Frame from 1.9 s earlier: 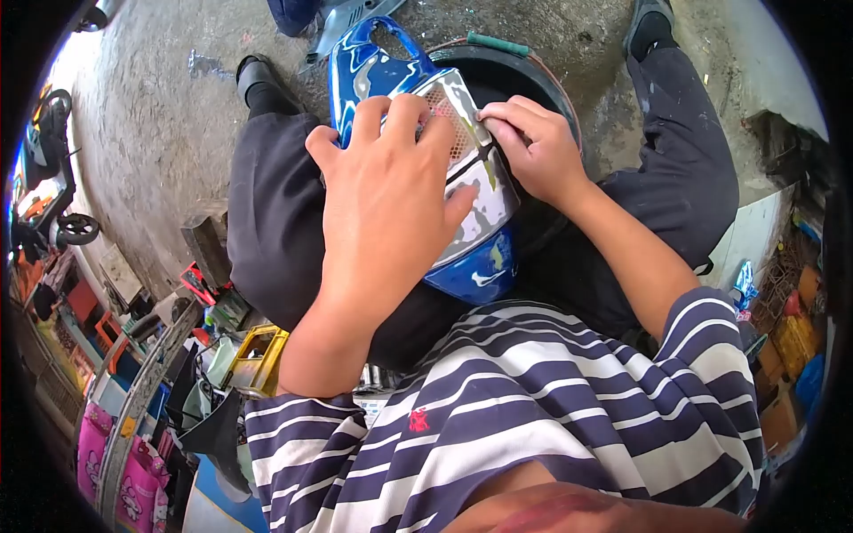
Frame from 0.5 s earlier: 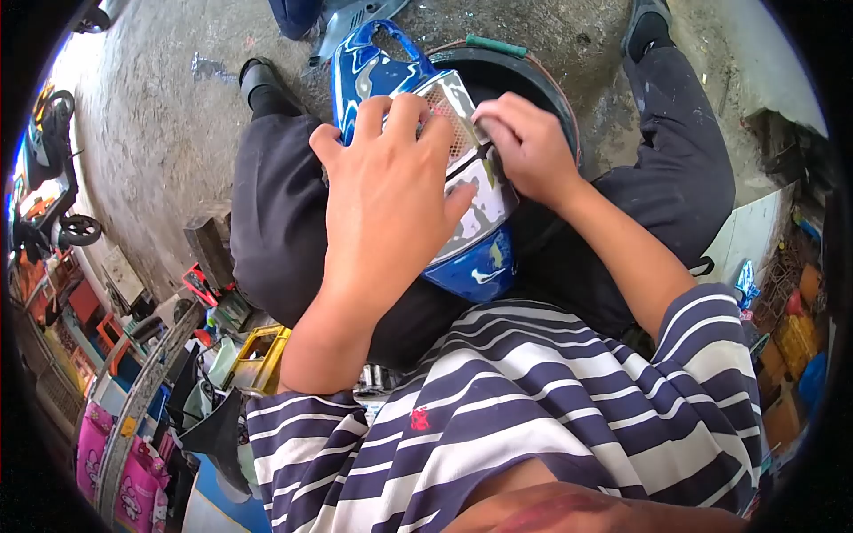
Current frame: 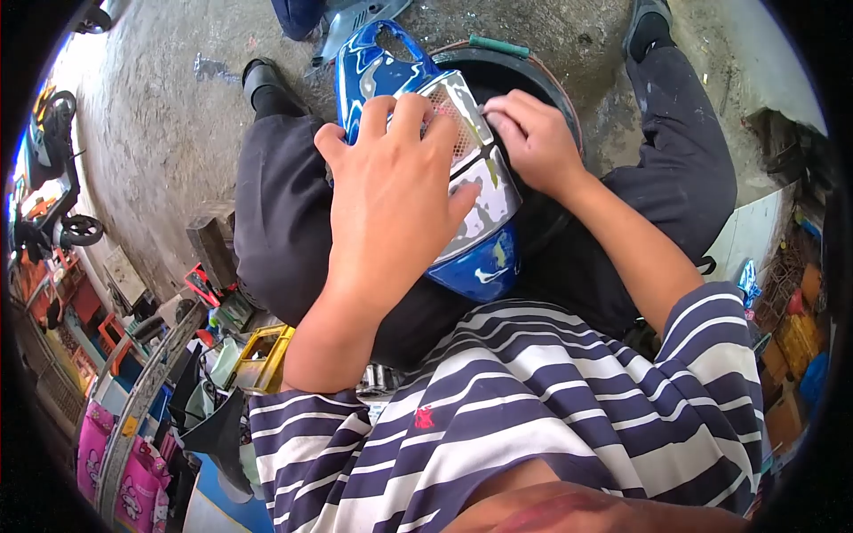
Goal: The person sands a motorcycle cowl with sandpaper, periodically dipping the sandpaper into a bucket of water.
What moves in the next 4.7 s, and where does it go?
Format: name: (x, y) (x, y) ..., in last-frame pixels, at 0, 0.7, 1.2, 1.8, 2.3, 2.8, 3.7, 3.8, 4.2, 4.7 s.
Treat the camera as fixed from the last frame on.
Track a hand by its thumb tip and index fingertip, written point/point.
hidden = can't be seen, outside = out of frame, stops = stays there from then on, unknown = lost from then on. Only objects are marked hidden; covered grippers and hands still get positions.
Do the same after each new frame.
blue and grey motorcycle cowl: (461, 160) (462, 159) (462, 158) (464, 155) (453, 171) (459, 209) (459, 230) (455, 216) (447, 172) (474, 187)
reddish-brown sandpaper: (482, 113) (470, 136) (485, 133) (484, 148) (512, 149) (535, 151) hidden hidden hidden (578, 128)
left hand: (458, 187)/(441, 148) (461, 181)/(445, 140) (458, 184)/(441, 146) (461, 184)/(444, 145) (460, 190)/(441, 147) (464, 183)/(427, 134) (468, 213)/(446, 155) (447, 194)/(406, 135) (427, 218)/(369, 132) (436, 202)/(421, 121)
right hand: (490, 116)/(485, 107) (483, 134)/(478, 126) (489, 136)/(486, 126) (492, 157)/(488, 147) (487, 147)/(480, 137) (519, 129)/(505, 120) (469, 114)/(473, 105) (475, 114)/(475, 112) (503, 110)/(479, 89) (559, 131)/(566, 109)

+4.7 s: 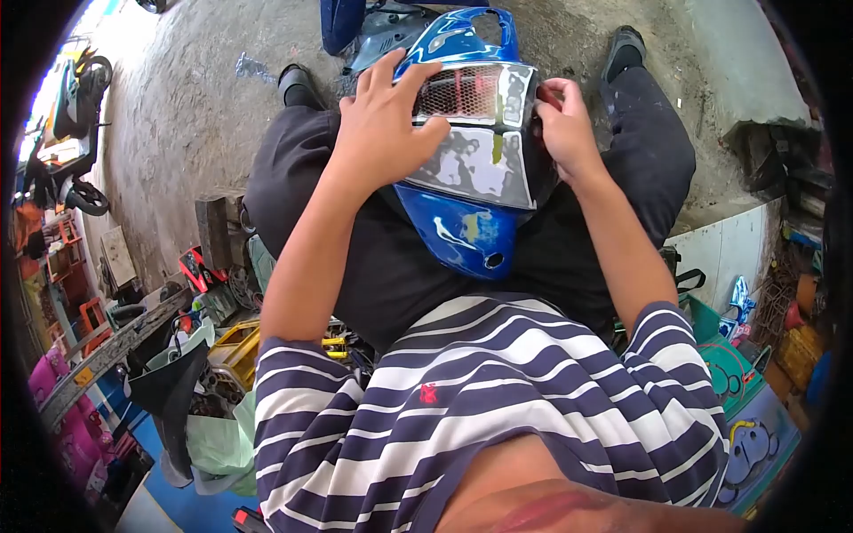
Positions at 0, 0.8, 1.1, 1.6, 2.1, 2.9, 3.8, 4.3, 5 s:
blue and grey motorcycle cowl: (464, 131) (467, 124) (471, 125) (471, 124) (476, 97) (460, 93) (462, 50) (452, 42) (457, 44)
reddish-brown sandpaper: (546, 99) (513, 61) (507, 60) hidden hidden hidden (588, 55) (581, 48) (581, 48)
left hand: (433, 120)/(428, 64) (484, 143)/(454, 70) (488, 144)/(417, 74) (464, 90)/(392, 79) (440, 60)/(400, 34) (426, 127)/(376, 80) (427, 55)/outside (426, 52)/outside (429, 57)/(360, 4)
right hand: (531, 99)/(537, 87) (482, 64)/(492, 64) (477, 67)/(484, 71) (501, 45)/(493, 50) (540, 26)/(526, 31) (516, 31)/(512, 35) outside outside outside

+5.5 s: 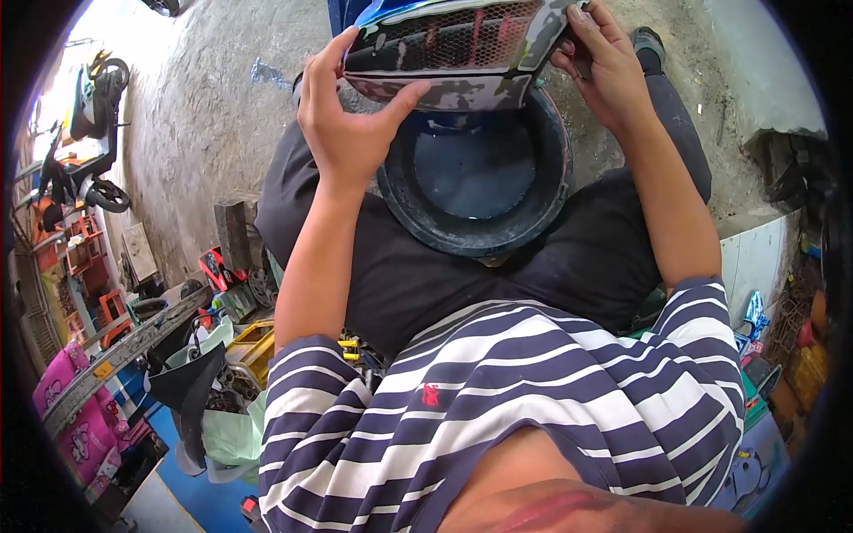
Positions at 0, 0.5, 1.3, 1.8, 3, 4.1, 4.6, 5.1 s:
blue and grey motorcycle cowl: (453, 67) (446, 68) (460, 103) (454, 124) (447, 117) (441, 118) (430, 116) (451, 118)
reddish-brown sandpaper: (581, 64) (584, 64) (581, 84) (550, 100) (481, 49) hidden (482, 55) (500, 49)
left hand: (422, 85)/(353, 33) (418, 87)/(345, 32) (411, 73)/(365, 44) (414, 108)/(384, 51) (461, 135)/(436, 70) (449, 137)/(436, 69) (424, 132)/(401, 71) (463, 146)/(408, 65)
right hand: (570, 9)/(555, 2) (576, 5)/outside (550, 24)/(527, 27) (518, 56)/(516, 65) (492, 62)/(483, 49) (484, 113)/(471, 100) (493, 67)/(484, 55) (483, 39)/(481, 32)

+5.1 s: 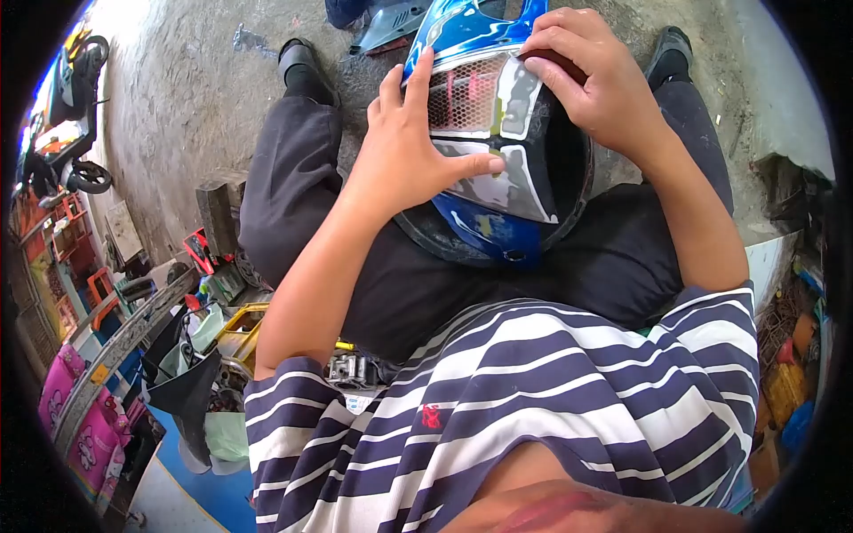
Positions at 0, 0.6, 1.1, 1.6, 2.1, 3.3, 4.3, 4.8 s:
blue and grey motorcycle cowl: (477, 136) (499, 140) (492, 153) (520, 158) (510, 158) (498, 162) (510, 167) (503, 163)
reddish-brown sandpaper: (553, 63) (591, 39) (582, 49) (573, 59) (583, 48) (529, 79) (542, 60) (553, 58)
left hand: (484, 163)/(423, 57) (466, 127)/(419, 61) (448, 145)/(407, 79) (521, 162)/(493, 99) (517, 159)/(485, 82) (492, 98)/(474, 76) (503, 103)/(499, 81) (513, 115)/(503, 84)
right hand: (534, 47)/(530, 33) (570, 46)/(564, 38) (549, 61)/(544, 53) (556, 68)/(556, 61) (584, 56)/(578, 57) (562, 95)/(542, 46) (553, 83)/(559, 33) (547, 77)/(533, 55)

